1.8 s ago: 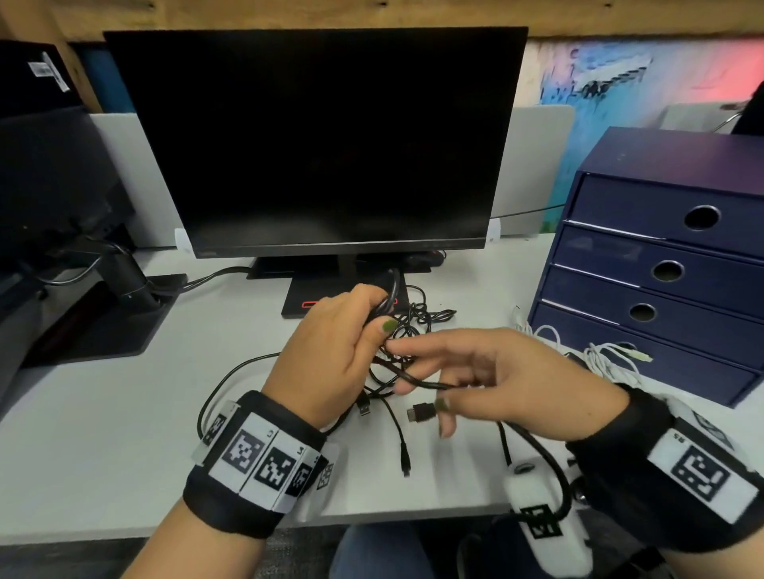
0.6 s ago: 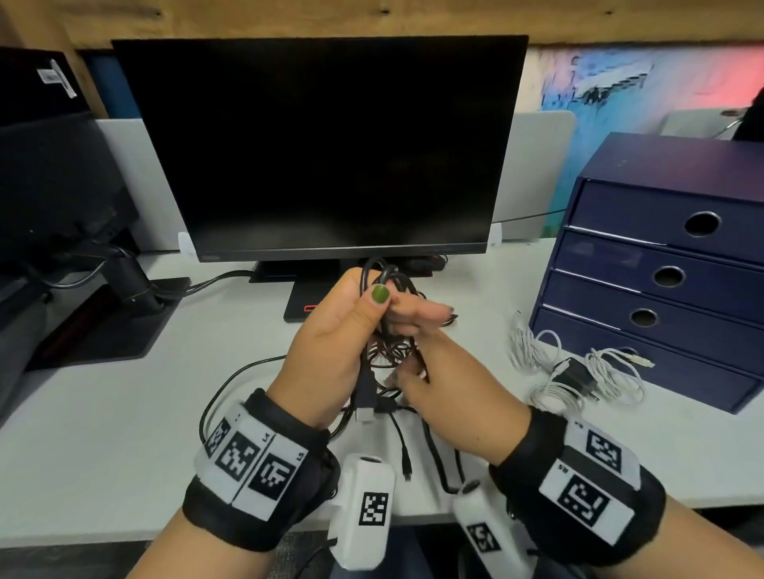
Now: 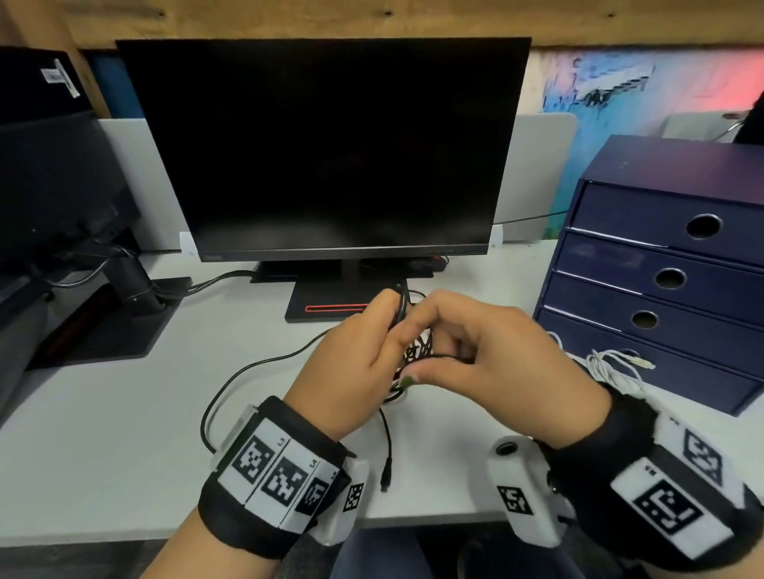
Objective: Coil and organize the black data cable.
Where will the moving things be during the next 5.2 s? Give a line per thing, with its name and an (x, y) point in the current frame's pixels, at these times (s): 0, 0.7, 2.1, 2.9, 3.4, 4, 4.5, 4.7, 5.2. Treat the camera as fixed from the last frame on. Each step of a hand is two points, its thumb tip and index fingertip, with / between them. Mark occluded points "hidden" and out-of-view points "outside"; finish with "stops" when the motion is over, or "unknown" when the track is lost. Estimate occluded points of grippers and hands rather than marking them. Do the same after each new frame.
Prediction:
black HDMI cable: (403, 322) (405, 316) (391, 328) (427, 335) (423, 335) (438, 334) (446, 313) (444, 314) (434, 324)
left hand: (413, 319)/(403, 334) (410, 321)/(398, 353) (401, 321)/(390, 329) (443, 341)/(433, 367) (442, 343)/(433, 369) (429, 333)/(430, 318) (441, 310)/(446, 308) (434, 305)/(428, 302) (415, 311)/(426, 317)
right hand: (399, 370)/(403, 346) (447, 301)/(427, 259) (443, 354)/(418, 346) (459, 334)/(409, 285) (430, 379)/(398, 330) (441, 340)/(437, 318) (457, 322)/(446, 295) (452, 317)/(445, 292) (437, 353)/(434, 323)

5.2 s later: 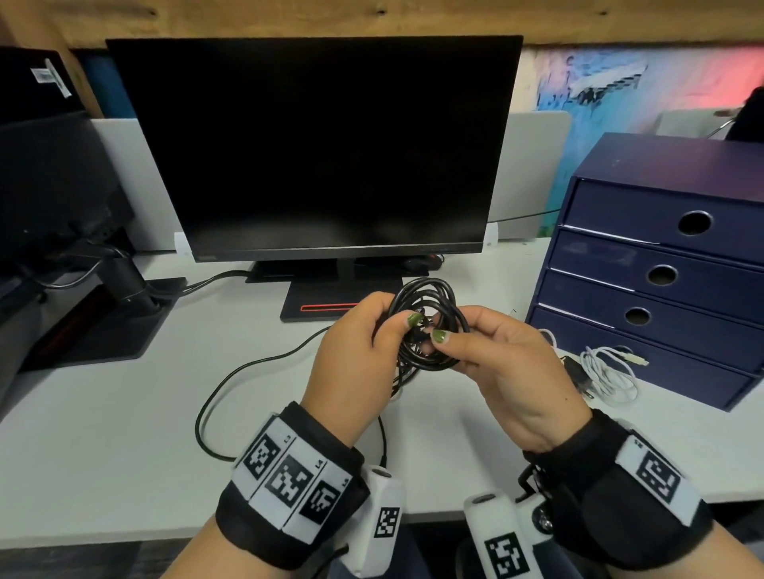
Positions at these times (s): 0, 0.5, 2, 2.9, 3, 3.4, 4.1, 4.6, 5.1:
black HDMI cable: (427, 322) (437, 315) (434, 314) (441, 321) (441, 322) (429, 321) (417, 311) (408, 297) (392, 316)
left hand: (408, 309)/(419, 315) (419, 302)/(417, 309) (421, 304)/(430, 299) (427, 305)/(436, 284) (423, 304)/(432, 286) (409, 294)/(419, 288) (415, 299)/(413, 247) (406, 301)/(392, 250) (372, 264)/(353, 261)
right hand: (430, 351)/(427, 321) (450, 351)/(434, 317) (443, 327)/(435, 302) (458, 322)/(459, 280) (453, 328)/(476, 286) (452, 325)/(457, 315) (470, 305)/(463, 300) (472, 322)/(434, 277) (450, 329)/(430, 308)

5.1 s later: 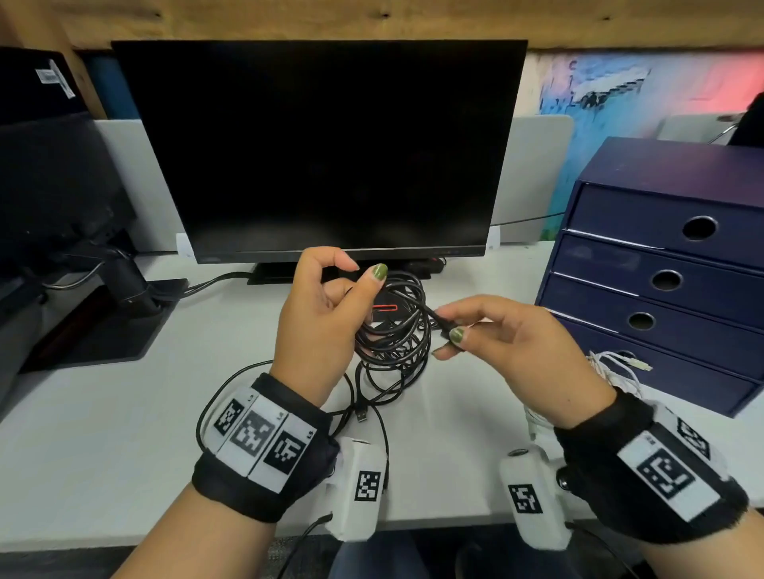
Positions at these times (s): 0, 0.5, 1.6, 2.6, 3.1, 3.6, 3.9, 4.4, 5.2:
black HDMI cable: (396, 320) (409, 310) (407, 283) (365, 284) (405, 285) (416, 292) (395, 290) (367, 275) (433, 313)
left hand: (376, 267)/(357, 264) (402, 278)/(368, 263) (397, 277)/(397, 236) (344, 260)/(358, 276) (385, 259)/(396, 275) (403, 274)/(416, 279) (378, 279)/(397, 286) (346, 254)/(356, 264) (433, 280)/(426, 282)
right hand: (454, 333)/(434, 312) (432, 369)/(411, 365) (442, 322)/(431, 323) (418, 379)/(400, 377) (460, 328)/(440, 304) (489, 285)/(474, 256) (474, 302)/(460, 277) (451, 342)/(456, 323) (454, 320)/(440, 296)

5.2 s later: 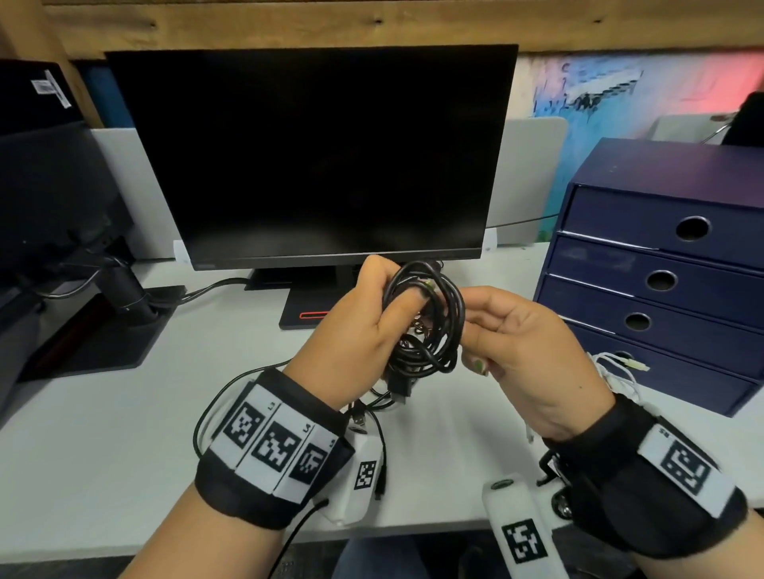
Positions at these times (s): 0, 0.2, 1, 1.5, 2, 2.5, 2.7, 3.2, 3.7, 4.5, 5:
black HDMI cable: (426, 318) (436, 324) (444, 335) (449, 330) (450, 323) (450, 337) (447, 360) (445, 331) (455, 336) (477, 375) (478, 382)
left hand: (426, 285)/(419, 286) (431, 308)/(448, 270) (435, 312)/(452, 295) (429, 321)/(455, 257) (433, 319)/(428, 299) (435, 329)/(443, 314) (425, 335)/(447, 315) (409, 309)/(423, 275) (412, 314)/(424, 303) (462, 351)/(466, 341) (466, 344)/(469, 332)
right hand: (448, 324)/(434, 300) (453, 327)/(441, 312) (451, 313)/(435, 320) (455, 304)/(449, 265) (461, 298)/(449, 280) (447, 300)/(422, 284) (446, 312)/(408, 295) (440, 326)/(441, 280) (453, 345)/(428, 310) (501, 338)/(490, 324) (468, 403)/(475, 393)

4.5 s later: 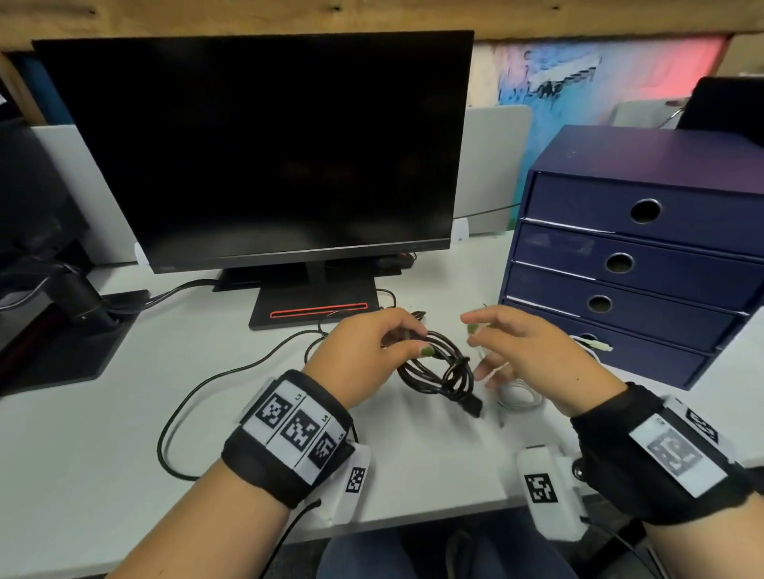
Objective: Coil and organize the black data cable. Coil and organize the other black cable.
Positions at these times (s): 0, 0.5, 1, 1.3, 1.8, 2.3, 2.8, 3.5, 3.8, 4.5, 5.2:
black HDMI cable: (437, 367) (442, 373) (432, 351) (439, 342) (444, 346) stops
tangled black USB cable: (358, 316) (358, 316) (358, 316) (358, 316) (359, 349) (365, 358) (352, 362) (337, 359) (335, 343) (285, 324) (325, 306)
left hand: (426, 343)/(431, 332) (432, 336)/(436, 323) (360, 361)/(367, 358) (323, 409)/(333, 397) (343, 446)/(348, 427) (319, 451)/(336, 438) (317, 378)/(328, 373) (273, 332)/(300, 309) (199, 269)/(218, 248) (175, 209)/(168, 186) (281, 248)/(275, 242)
right hand: (464, 327)/(453, 314) (436, 394)/(444, 383) (424, 355)/(442, 351) (426, 344)/(452, 329) (360, 399)/(347, 378) (376, 410)/(374, 415) (387, 349)/(376, 331) (416, 300)/(399, 288) (442, 288)/(428, 277) (368, 313)/(350, 305) (352, 299)/(356, 316)

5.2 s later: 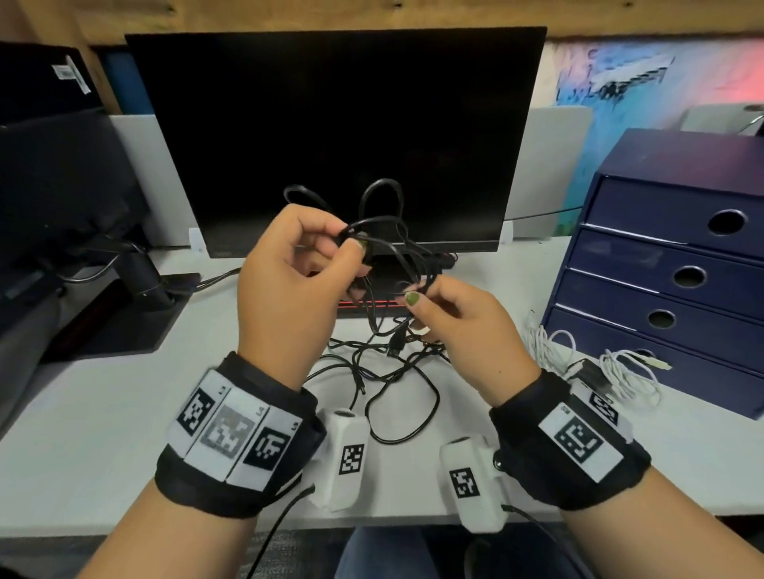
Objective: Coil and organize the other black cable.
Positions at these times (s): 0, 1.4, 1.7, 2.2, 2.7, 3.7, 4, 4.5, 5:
tangled black USB cable: (388, 298) (415, 327) (411, 321) (401, 342) (413, 348) (401, 344) (420, 354) (410, 345) (438, 334)
left hand: (351, 239)/(347, 233) (376, 291)/(388, 281) (364, 278)/(354, 235) (343, 287)/(350, 276) (391, 318)/(403, 308) (378, 291)/(384, 277) (411, 346)/(426, 310) (337, 334)/(359, 322) (421, 320)/(445, 309)
right hand: (410, 294)/(412, 312) (438, 338)/(447, 335) (401, 378)/(406, 384) (479, 327)/(451, 304) (452, 314)/(454, 313) (402, 363)/(410, 366) (449, 318)/(429, 339) (468, 318)/(449, 313) (471, 303)/(450, 295)

